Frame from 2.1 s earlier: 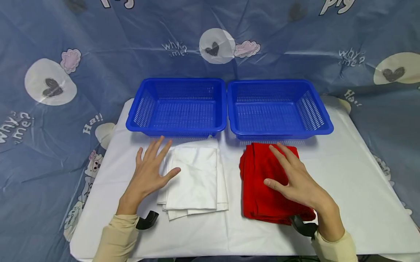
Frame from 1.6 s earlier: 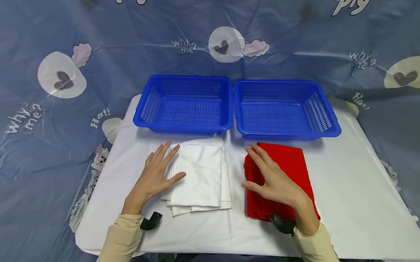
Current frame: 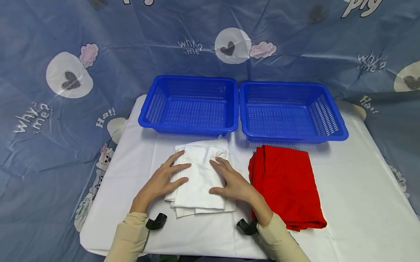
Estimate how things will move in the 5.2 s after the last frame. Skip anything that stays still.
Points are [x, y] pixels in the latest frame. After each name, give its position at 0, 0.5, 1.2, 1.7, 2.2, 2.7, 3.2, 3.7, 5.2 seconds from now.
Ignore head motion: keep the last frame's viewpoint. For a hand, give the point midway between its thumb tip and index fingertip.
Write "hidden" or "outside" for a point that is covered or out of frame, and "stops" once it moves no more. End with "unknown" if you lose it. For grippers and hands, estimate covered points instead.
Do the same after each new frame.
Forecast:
small folded white garment: [200, 178] [200, 176] [202, 167] [204, 148] [208, 125] [205, 111] [205, 108] [203, 109] [203, 116]
left hand: [184, 173] [185, 171] [185, 161] [184, 143] [189, 119] [187, 104] [189, 98] [190, 102] [190, 115]
right hand: [205, 176] [206, 174] [210, 164] [212, 147] [218, 123] [213, 108] [212, 102] [210, 105] [211, 121]

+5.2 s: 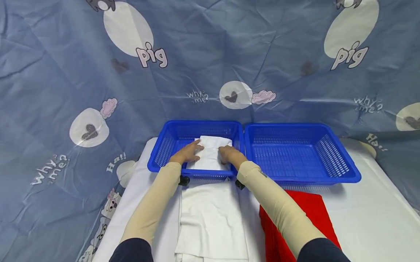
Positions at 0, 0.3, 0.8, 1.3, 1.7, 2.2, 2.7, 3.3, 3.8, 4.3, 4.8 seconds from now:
small folded white garment: [210, 154] [209, 156] [206, 160] [206, 179] stops
left hand: [198, 153] [197, 153] [196, 150] [198, 150] [198, 158] [194, 173] [189, 193] [189, 209] [190, 211] [191, 211] [190, 218]
right hand: [218, 158] [218, 158] [216, 155] [209, 155] [210, 161] [218, 171] [223, 191] [229, 206] [229, 207] [227, 210] [222, 215]

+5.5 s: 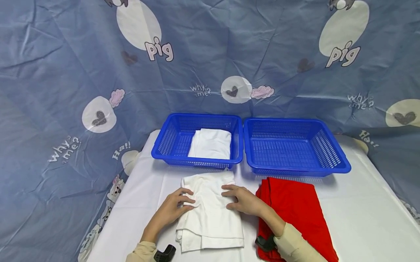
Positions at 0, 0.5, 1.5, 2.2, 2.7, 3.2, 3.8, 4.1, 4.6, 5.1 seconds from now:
larger folded off-white garment: [210, 209] [209, 207] [210, 194] [212, 179] [212, 169] [215, 157] [214, 147] [214, 144] [213, 142] [213, 141]
left hand: [189, 205] [190, 201] [189, 186] [190, 173] [193, 163] [198, 150] [197, 140] [198, 137] [197, 135] [198, 133]
right hand: [219, 201] [218, 199] [222, 190] [224, 178] [224, 167] [226, 155] [225, 143] [224, 140] [222, 138] [221, 137]

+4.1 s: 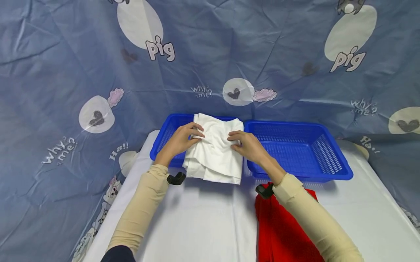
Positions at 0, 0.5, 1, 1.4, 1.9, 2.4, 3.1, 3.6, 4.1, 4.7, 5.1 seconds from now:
left hand: [198, 139] [198, 137] [199, 135] [199, 134] [199, 137] [199, 148] [198, 146] [203, 146] [203, 152] [209, 173] [227, 188]
right hand: [225, 143] [223, 141] [222, 139] [222, 138] [220, 140] [220, 145] [218, 150] [216, 151] [216, 153] [228, 171] [245, 179]

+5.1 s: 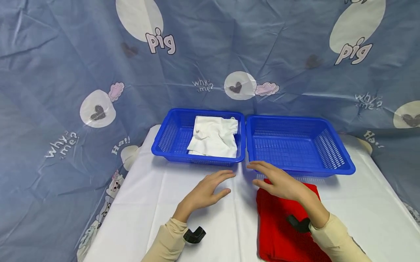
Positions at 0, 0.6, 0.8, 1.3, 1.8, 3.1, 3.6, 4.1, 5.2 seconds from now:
folded red garment: [287, 222] [287, 222] [287, 222] [287, 222] [287, 222] [300, 221] [301, 219] [299, 200] [287, 148]
left hand: [228, 183] [254, 196] [260, 198] [270, 206] [273, 207] [274, 207] [275, 204] [273, 183] [263, 135]
right hand: [246, 174] [281, 192] [295, 196] [312, 211] [305, 215] [302, 216] [305, 212] [306, 192] [291, 137]

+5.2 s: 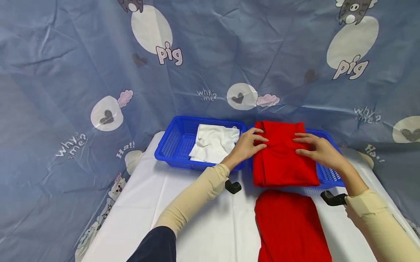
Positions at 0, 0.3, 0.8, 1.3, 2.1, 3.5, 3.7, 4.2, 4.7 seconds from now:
left hand: [263, 143] [264, 141] [263, 142] [260, 146] [258, 161] [272, 183] [270, 190] [266, 201] [267, 212]
right hand: [290, 146] [288, 144] [285, 145] [282, 148] [285, 160] [293, 182] [297, 191] [303, 210] [307, 218]

